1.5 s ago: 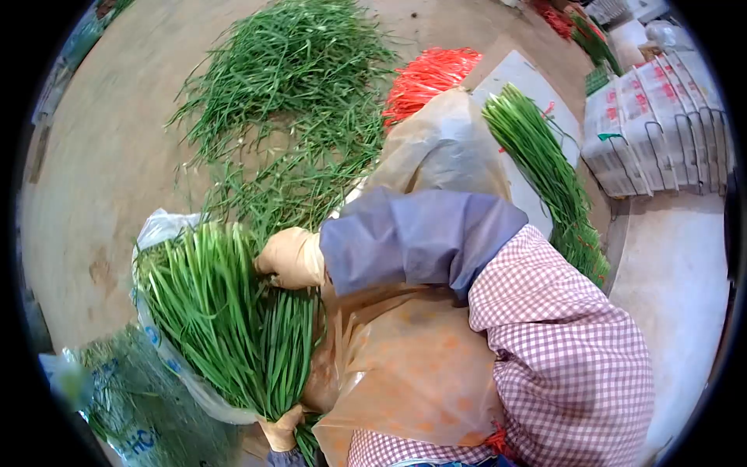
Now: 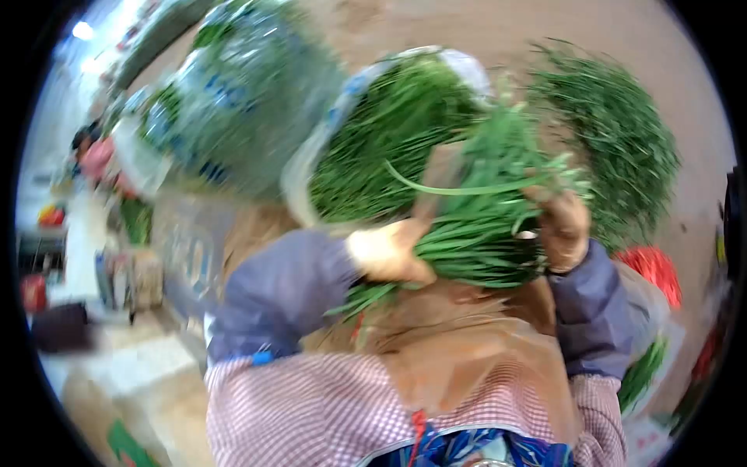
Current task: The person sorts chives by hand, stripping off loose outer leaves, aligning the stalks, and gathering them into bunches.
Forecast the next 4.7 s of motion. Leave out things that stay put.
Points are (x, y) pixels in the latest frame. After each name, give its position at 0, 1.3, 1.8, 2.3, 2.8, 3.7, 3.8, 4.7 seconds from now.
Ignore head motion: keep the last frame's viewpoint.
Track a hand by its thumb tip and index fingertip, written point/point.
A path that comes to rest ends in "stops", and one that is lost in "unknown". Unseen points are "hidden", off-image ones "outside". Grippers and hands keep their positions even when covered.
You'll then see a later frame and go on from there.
bunch of green chives: (481, 222) (502, 240) (497, 242) (502, 246) (498, 245) (503, 244) stops
left hand: (429, 282)/(443, 245) (425, 297)/(442, 244) (422, 298)/(440, 246) (431, 297)/(444, 253) (425, 298)/(433, 253) (429, 295)/(442, 247) (427, 296)/(440, 247) (423, 289)/(442, 250)
right hand: (531, 208)/(524, 187) (584, 188)/(584, 189) (549, 239)/(553, 224) (558, 176)/(555, 170) (587, 163)/(585, 155) (544, 178)/(540, 179) (572, 168)/(568, 166) (578, 178)/(586, 164)

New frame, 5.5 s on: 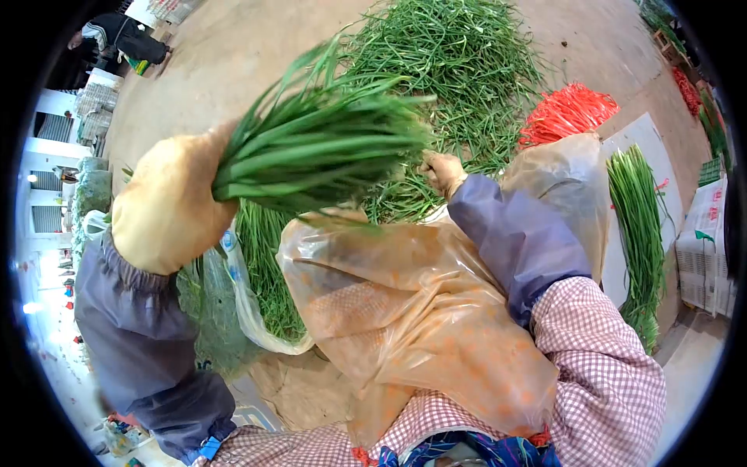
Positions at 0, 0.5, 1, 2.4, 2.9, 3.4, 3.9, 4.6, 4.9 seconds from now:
bunch of green chives: (321, 142) (377, 260) (395, 277) (405, 279) (392, 275) (379, 294) (390, 300) stops
left hand: (231, 184)/(250, 132) (340, 358)/(322, 311) (307, 388)/(296, 347) (389, 325)/(384, 284) (400, 321)/(388, 277) (367, 319)/(382, 267) (361, 307)/(390, 275) (348, 301)/(377, 276) (345, 302)/(375, 276)
right hand: (423, 156)/(423, 168) (359, 188)/(330, 217) (395, 166)/(355, 197) (497, 99)/(492, 91) (432, 230)/(406, 198) (408, 254)/(386, 219) (351, 220)/(331, 204) (402, 250)/(409, 227) (396, 247)/(399, 239)

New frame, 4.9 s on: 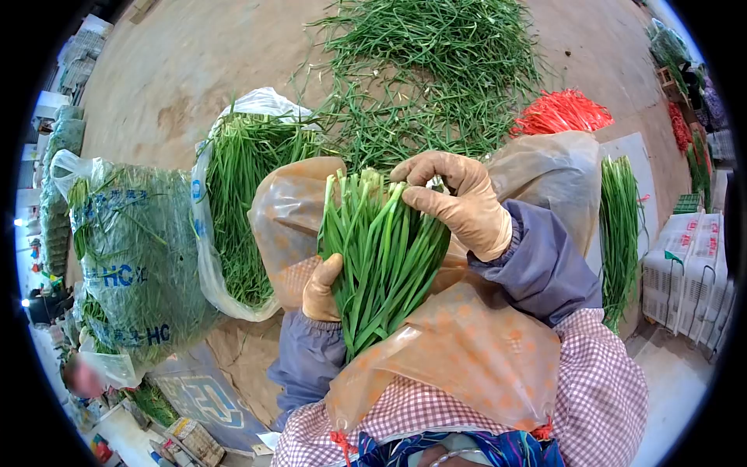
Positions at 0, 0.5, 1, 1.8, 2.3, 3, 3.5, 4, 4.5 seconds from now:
bunch of green chives: (379, 257) (379, 256) (373, 259) (395, 251) (389, 248) (382, 258) (382, 258) (376, 258) (388, 248)
left hand: (336, 258)/(368, 235) (334, 259)/(363, 233) (342, 256)/(369, 230) (397, 285)/(389, 235) (383, 284)/(379, 232) (353, 235)/(368, 204) (341, 230)/(375, 208) (346, 228)/(366, 202) (348, 229)/(369, 209)
right hand: (408, 198)/(411, 191) (560, 48)/(561, 35) (406, 229)/(393, 205) (420, 162)/(414, 157) (476, 195)/(428, 187) (423, 218)/(406, 194) (412, 202)/(412, 165) (392, 210)/(392, 197) (390, 165)/(392, 139)

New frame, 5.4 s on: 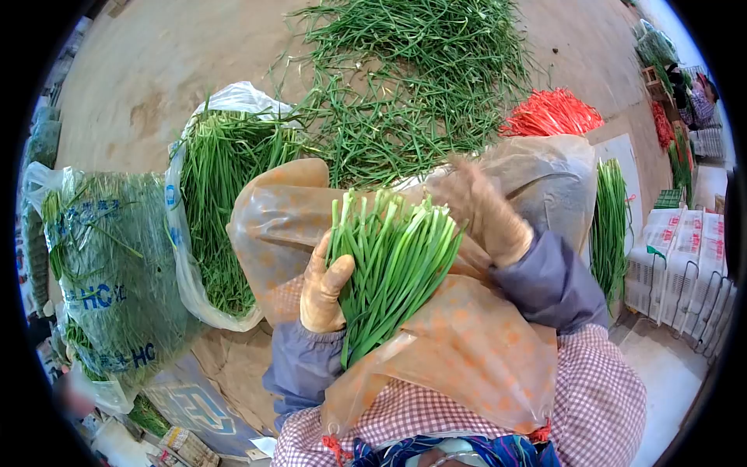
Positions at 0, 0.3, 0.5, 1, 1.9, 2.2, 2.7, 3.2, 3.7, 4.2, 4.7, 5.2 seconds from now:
bunch of green chives: (385, 269) (394, 271) (387, 276) (420, 282) (438, 242) (457, 242) (427, 229) (499, 216) (593, 223) (635, 242) (632, 243) (642, 233)
left hand: (347, 261)/(348, 223) (403, 289)/(369, 226) (414, 301)/(385, 234) (447, 294)/(450, 250) (468, 261)/(461, 234) (484, 261)/(480, 230) (456, 227)/(445, 188) (550, 206)/(520, 166) (615, 224)/(606, 186) (656, 232)/(643, 217) (655, 216)/(643, 195) (661, 219)/(656, 217)
right hand: (474, 185)/(450, 158) (447, 225)/(401, 189) (425, 230)/(392, 189) (418, 214)/(407, 193) (499, 182)/(496, 164) (590, 97)/(580, 91) (505, 231)/(469, 182) (505, 254)/(465, 215) (598, 276)/(566, 234) (652, 269)/(623, 227) (644, 279)/(632, 237) (641, 268)/(654, 242)

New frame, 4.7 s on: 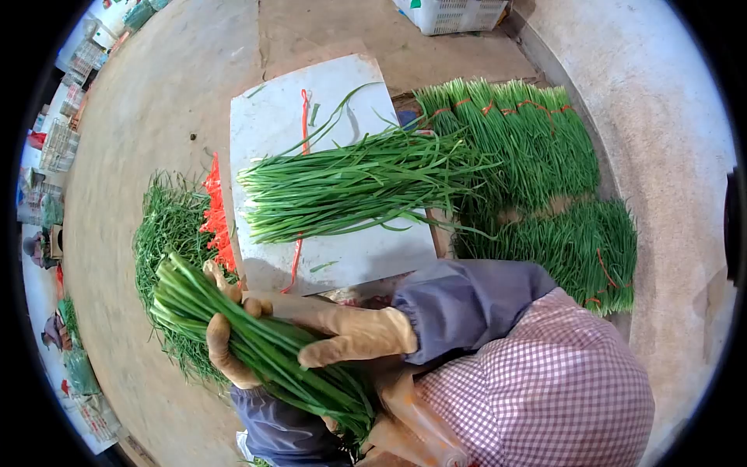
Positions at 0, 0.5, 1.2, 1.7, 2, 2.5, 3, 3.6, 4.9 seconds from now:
bunch of green chives: (266, 348) (267, 275) (318, 182) (317, 183) (343, 186) (348, 187) (342, 189) stops
left hand: (213, 322)/(217, 275) (224, 242)/(236, 230) (290, 238)/(298, 243) (289, 235)/(286, 171) (294, 222)/(287, 157) (292, 219)/(289, 158) (295, 218)/(288, 159) (294, 218)/(288, 159) (283, 210)/(288, 162)
right hand: (305, 352)/(269, 310) (296, 335)/(282, 211) (334, 219)/(297, 167) (315, 212)/(302, 162) (278, 130)/(285, 113) (294, 141)/(300, 132) (369, 200)/(404, 204) (400, 132)/(392, 144) (373, 119)/(376, 124)

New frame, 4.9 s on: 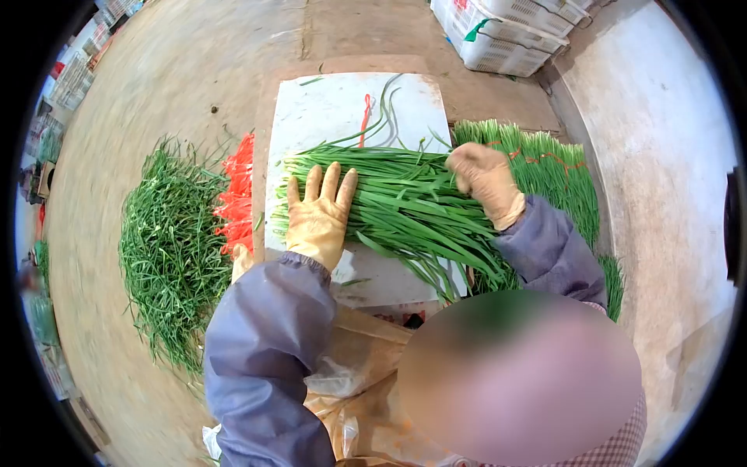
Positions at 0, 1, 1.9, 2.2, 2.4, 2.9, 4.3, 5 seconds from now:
bunch of green chives: hidden hidden hidden hidden hidden (263, 464) (256, 451) (187, 430)
left hand: (329, 217)/(350, 169) (328, 214)/(350, 169) (318, 264)/(283, 206) (235, 447)/(211, 440) outside outside (268, 458)/(260, 453) outside
right hand: (455, 153)/(453, 157) (424, 215)/(428, 207) (364, 253)/(350, 178) (306, 295)/(261, 237) (206, 429)/(182, 412) outside outside/(244, 452) (159, 423)/(151, 413)

